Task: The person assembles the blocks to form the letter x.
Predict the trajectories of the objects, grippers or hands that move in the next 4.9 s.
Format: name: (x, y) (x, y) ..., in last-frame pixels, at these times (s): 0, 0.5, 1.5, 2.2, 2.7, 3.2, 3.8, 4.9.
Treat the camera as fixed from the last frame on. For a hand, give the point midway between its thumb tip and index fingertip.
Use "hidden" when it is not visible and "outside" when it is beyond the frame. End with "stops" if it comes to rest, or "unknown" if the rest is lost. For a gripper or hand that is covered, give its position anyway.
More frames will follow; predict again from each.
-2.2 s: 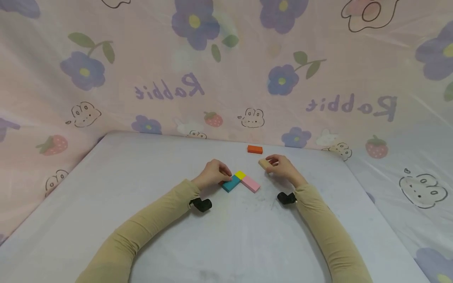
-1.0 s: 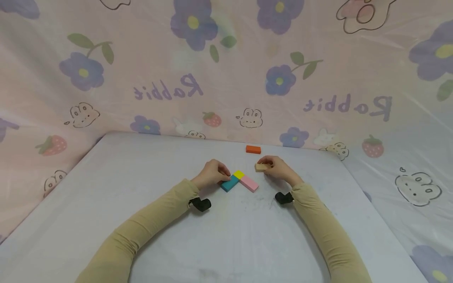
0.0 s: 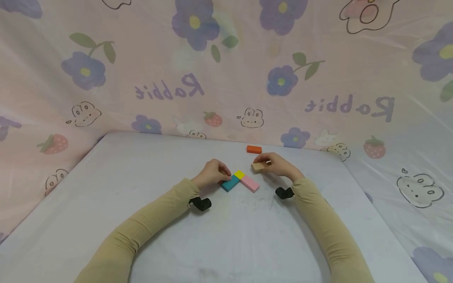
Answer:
natural wood rectangular block: (258, 167) (251, 168) (246, 169) stops
right hand: (259, 168) (253, 168) (249, 169) (251, 167) (251, 166) (257, 162) (260, 171) (255, 182)

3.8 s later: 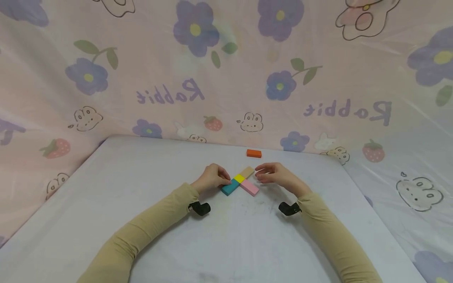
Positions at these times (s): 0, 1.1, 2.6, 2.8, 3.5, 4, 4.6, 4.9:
left hand: (232, 182) (232, 182) (236, 173) (239, 164) (244, 156) (249, 153) stops
right hand: (259, 175) (254, 185) stops

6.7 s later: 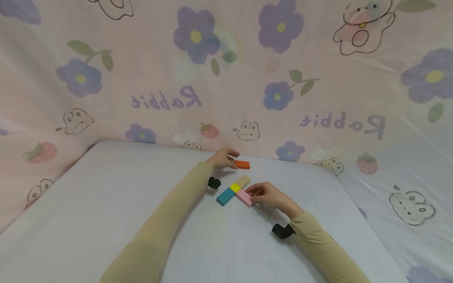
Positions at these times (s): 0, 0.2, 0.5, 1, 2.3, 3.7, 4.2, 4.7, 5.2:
orange rectangular block: (242, 164) (242, 164) (243, 165) (243, 165) (229, 167) (222, 175) (223, 178) stops
left hand: (240, 161) (241, 164) (242, 164) (242, 165) (229, 167) (221, 175) (222, 177) stops

